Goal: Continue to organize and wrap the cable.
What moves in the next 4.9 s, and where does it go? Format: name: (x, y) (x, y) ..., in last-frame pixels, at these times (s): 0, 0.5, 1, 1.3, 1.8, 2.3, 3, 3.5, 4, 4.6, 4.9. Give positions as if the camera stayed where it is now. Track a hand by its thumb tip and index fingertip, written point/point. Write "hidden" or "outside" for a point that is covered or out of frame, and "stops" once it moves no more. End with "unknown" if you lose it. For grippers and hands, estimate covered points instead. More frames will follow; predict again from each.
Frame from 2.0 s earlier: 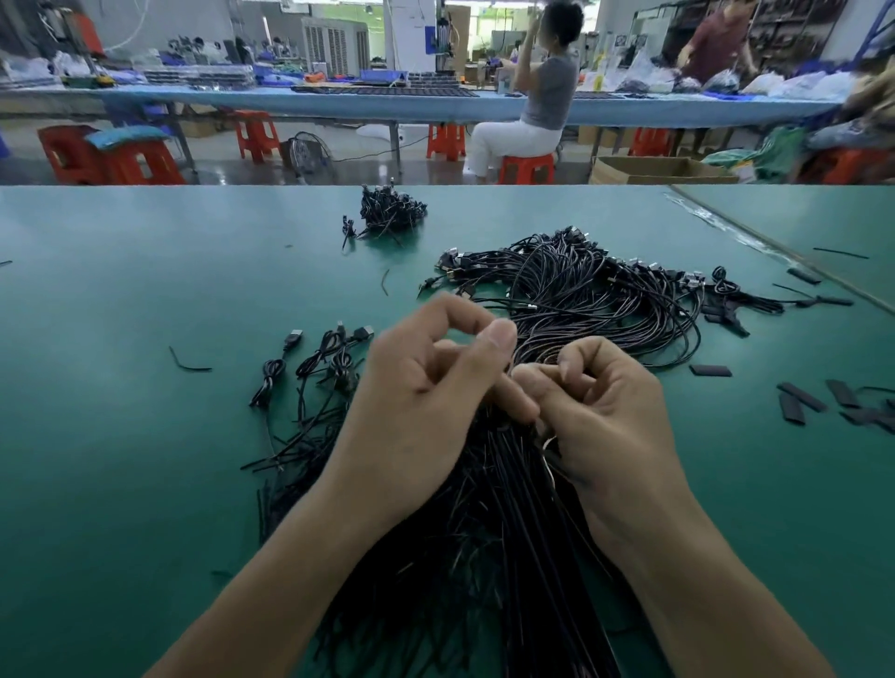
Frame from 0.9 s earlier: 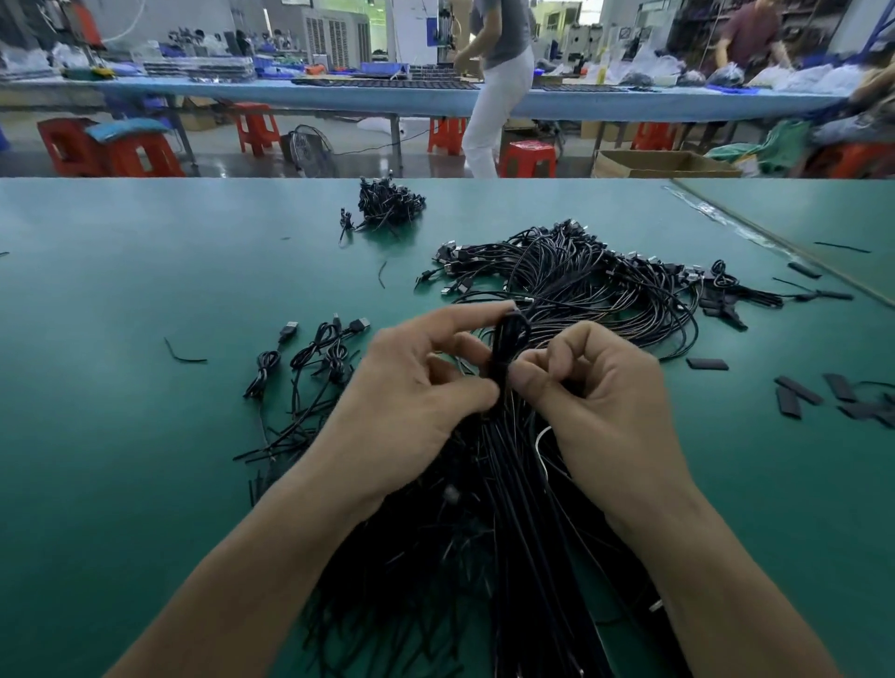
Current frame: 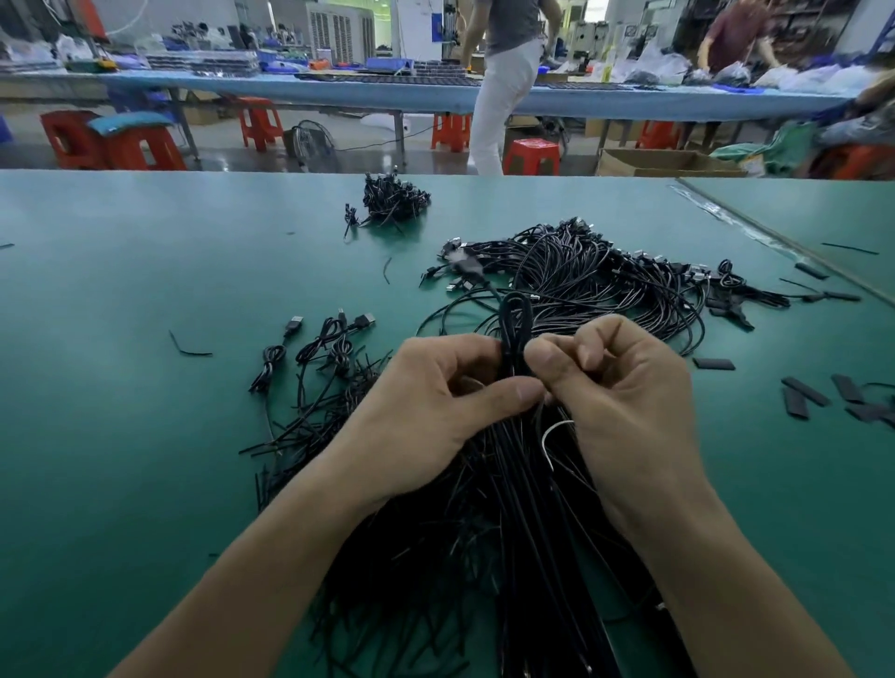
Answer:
black USB cable: (515, 343) (485, 317) (309, 329) (326, 347) stops
black USB cable: hidden hidden hidden hidden (499, 403) (267, 428) (445, 363) (491, 316) (453, 407) (475, 391) (479, 401)
left hand: (546, 387)/(543, 375) (478, 351)/(489, 322) (307, 332)/(301, 320) (347, 347)/(331, 328) (449, 365)/(476, 328) (385, 280)/(426, 292) (436, 318)/(412, 350) (457, 322)/(414, 354) (487, 287)/(551, 336) (492, 373)/(521, 415) (507, 326)/(499, 443)
right hand: (522, 345)/(585, 364) (523, 357)/(540, 361) (480, 429)/(494, 398) (497, 417)/(513, 371) (507, 399)/(495, 393) (390, 539)/(348, 576) (499, 338)/(455, 352) (603, 320)/(572, 337) (494, 410)/(479, 429) (497, 402)/(495, 411) (525, 351)/(528, 375)

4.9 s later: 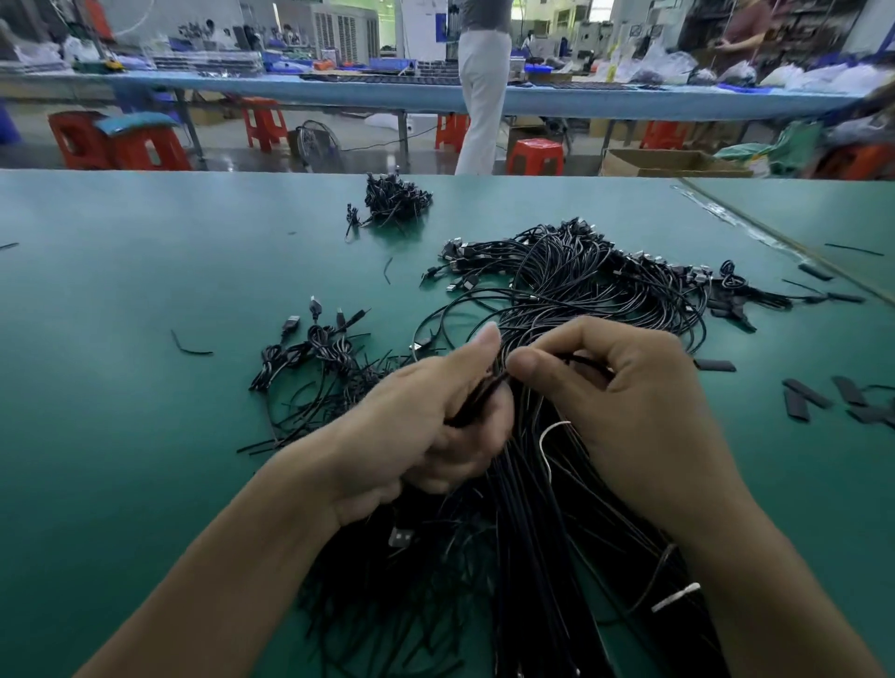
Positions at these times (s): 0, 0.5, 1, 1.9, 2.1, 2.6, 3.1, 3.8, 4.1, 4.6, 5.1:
black USB cable: (473, 401) (426, 379) (420, 393) (432, 438) (462, 431) (501, 382) (497, 395) (422, 402) (441, 375) (471, 386) (461, 390)
black twist tie: hidden hidden hidden hidden hidden hidden hidden hidden hidden (521, 382) (505, 343)
left hand: (502, 327)/(493, 444) (431, 296)/(475, 308) (455, 281)/(462, 326) (506, 347)/(439, 414) (506, 341)/(475, 424) (593, 476)/(558, 405) (543, 396)/(494, 454) (480, 333)/(403, 406) (503, 358)/(410, 417) (509, 399)/(446, 435) (508, 403)/(432, 441)
right hand: (519, 352)/(523, 375) (470, 393)/(480, 408) (480, 374)/(493, 422) (497, 387)/(508, 383) (500, 378)/(515, 383) (513, 354)/(524, 357) (507, 350)/(515, 353) (441, 486)/(415, 466) (426, 476)/(419, 471) (538, 343)/(545, 343) (502, 343)/(506, 341)

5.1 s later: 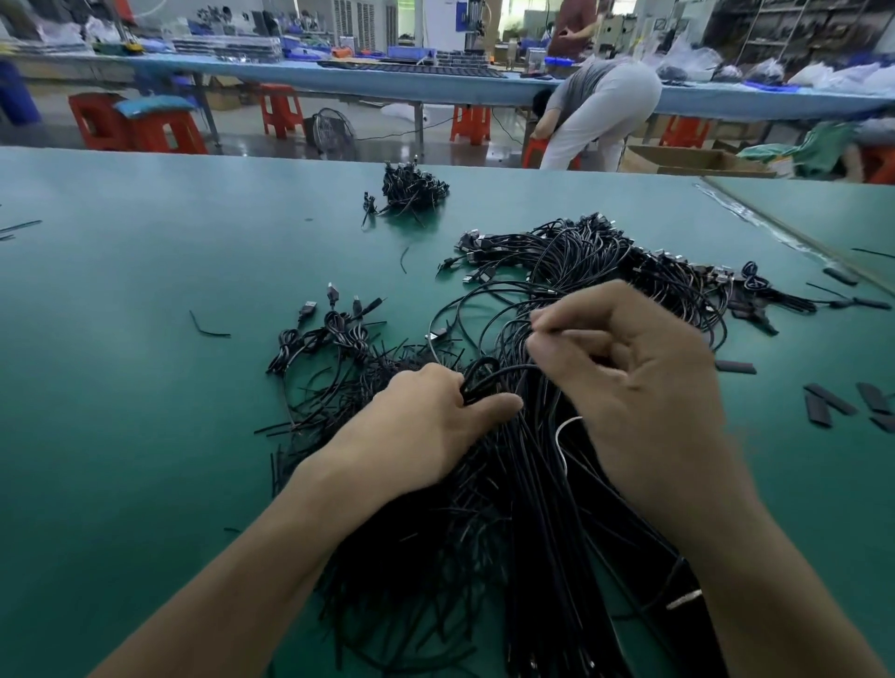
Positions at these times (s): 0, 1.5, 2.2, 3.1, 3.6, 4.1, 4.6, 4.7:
black USB cable: (481, 380) (501, 330) (478, 390) (501, 430) (492, 392) (525, 337) (532, 336) (533, 339)
black twist tie: (533, 333) (469, 323) (474, 371) (499, 372) (515, 372) (539, 352) stops
left hand: (529, 395)/(450, 429) (495, 307)/(509, 351) (492, 377)/(466, 424) (518, 450)/(478, 458) (503, 364)/(512, 402) (533, 361)/(539, 332) (545, 366)/(536, 336) (543, 371)/(514, 305)
right hand: (529, 332)/(534, 330) (497, 354)/(491, 362) (481, 415)/(491, 414) (503, 415)/(504, 406) (518, 373)/(521, 366) (539, 342)/(572, 340) (536, 357)/(584, 354) (535, 354)/(580, 352)

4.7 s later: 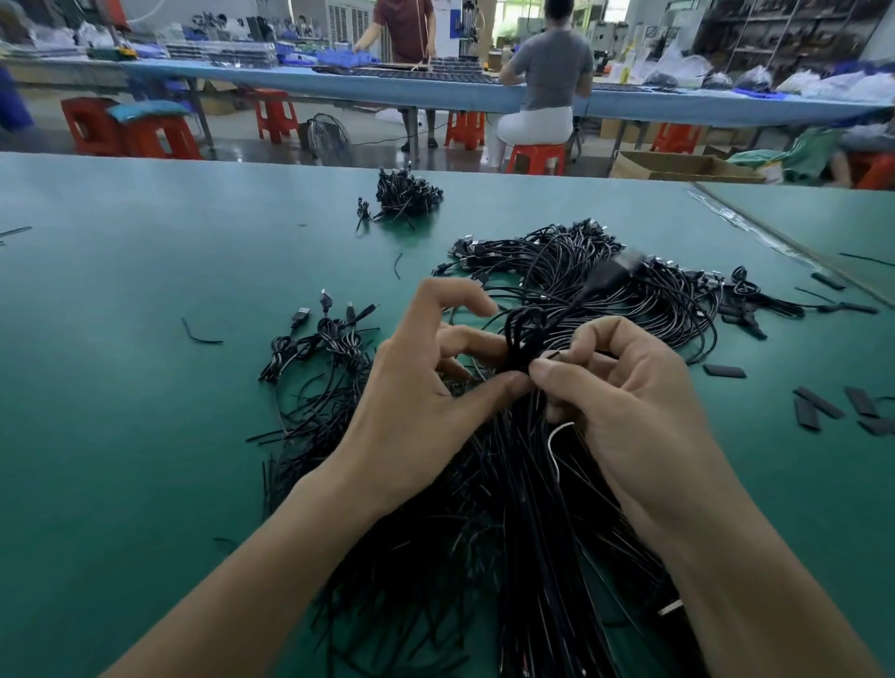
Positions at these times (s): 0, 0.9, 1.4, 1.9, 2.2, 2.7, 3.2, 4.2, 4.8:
black USB cable: (523, 347) (519, 352) (513, 380) (520, 344) (512, 352) (519, 365) (517, 356) (282, 293) (313, 342)
left hand: (533, 379)/(503, 314) (536, 373)/(510, 341) (503, 366)/(529, 345) (537, 371)/(515, 315) (526, 389)/(533, 331) (503, 366)/(533, 344) (518, 390)/(520, 292) (280, 302)/(287, 280) (291, 366)/(311, 306)
right hand: (525, 362)/(569, 359) (519, 367)/(559, 365) (525, 369)/(578, 361) (530, 359)/(581, 358) (521, 367)/(561, 377) (526, 369)/(577, 363) (519, 370)/(578, 378) (494, 402)/(495, 405) (462, 453)/(477, 427)

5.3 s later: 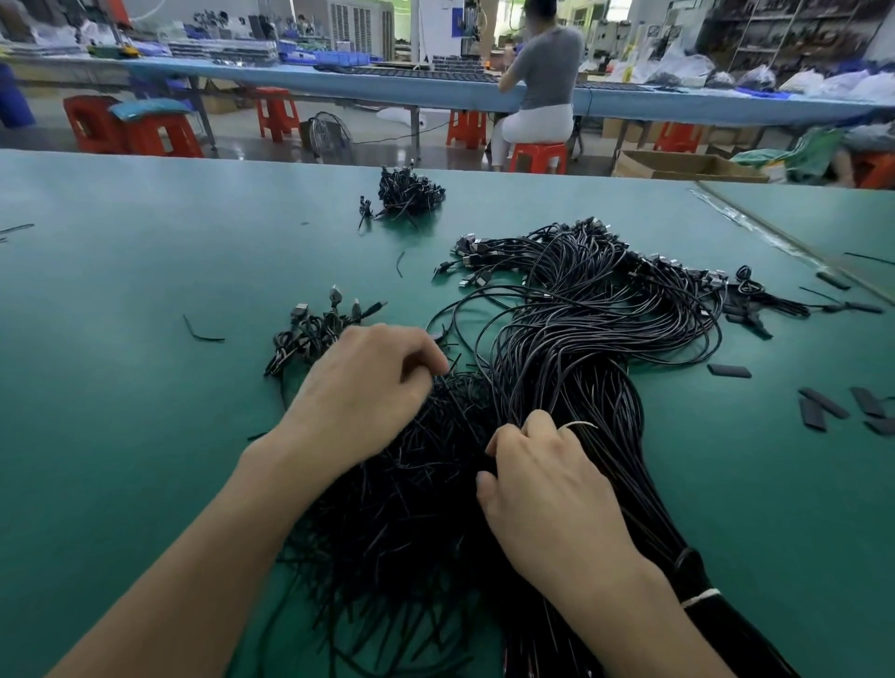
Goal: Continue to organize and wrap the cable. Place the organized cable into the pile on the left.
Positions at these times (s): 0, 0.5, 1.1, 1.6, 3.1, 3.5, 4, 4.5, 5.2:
black USB cable: hidden (463, 422) (454, 414) (385, 396) (545, 368) (489, 385) (474, 403) (487, 386) (495, 422)
left hand: (417, 365)/(453, 371) (442, 400)/(468, 377) (439, 401)/(461, 368) (425, 329)/(434, 321) (533, 367)/(490, 416) (520, 304)/(563, 388) (493, 345)/(524, 389) (526, 323)/(514, 400) (521, 361)/(515, 446)
right hand: (474, 449)/(484, 442) (469, 431)/(479, 448) (467, 437)/(470, 432) (419, 428)/(404, 432) (555, 347)/(545, 384) (511, 368)/(518, 426) (477, 402)/(485, 424) (534, 339)/(537, 391) (499, 392)/(515, 435)

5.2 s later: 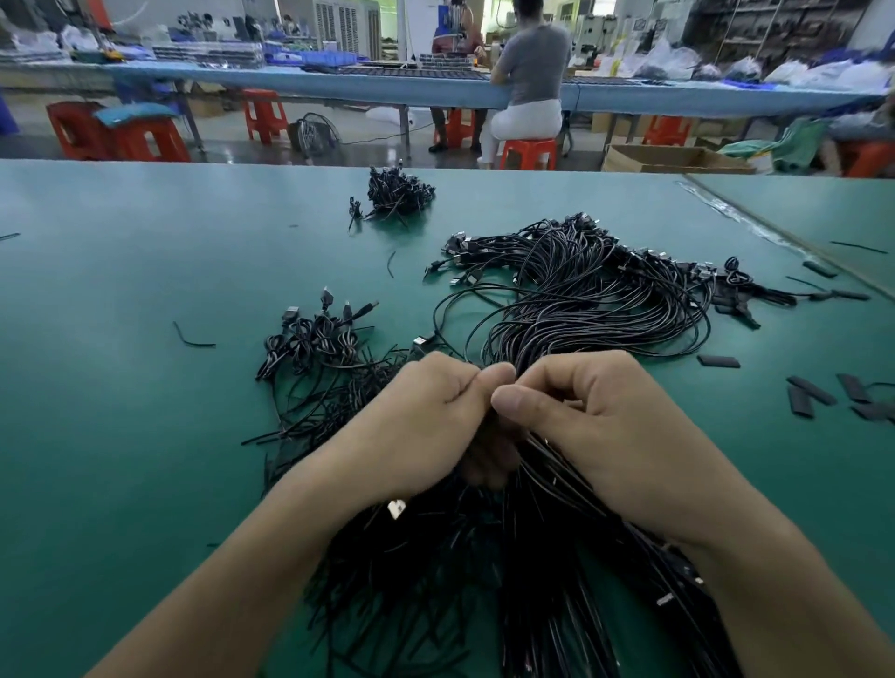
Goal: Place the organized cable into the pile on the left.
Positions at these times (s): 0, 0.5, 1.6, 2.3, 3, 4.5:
black USB cable: (485, 419) (445, 403) (414, 333) (456, 382) (454, 371) (522, 395)
left hand: (509, 358)/(505, 443) (504, 355)/(447, 423) (370, 280)/(359, 314) (469, 298)/(513, 343) (462, 323)/(492, 323) (544, 373)/(530, 406)
right hand: (488, 390)/(505, 431) (498, 379)/(510, 392) (568, 472)/(555, 505) (532, 331)/(516, 291) (490, 396)/(491, 423) (533, 364)/(525, 358)

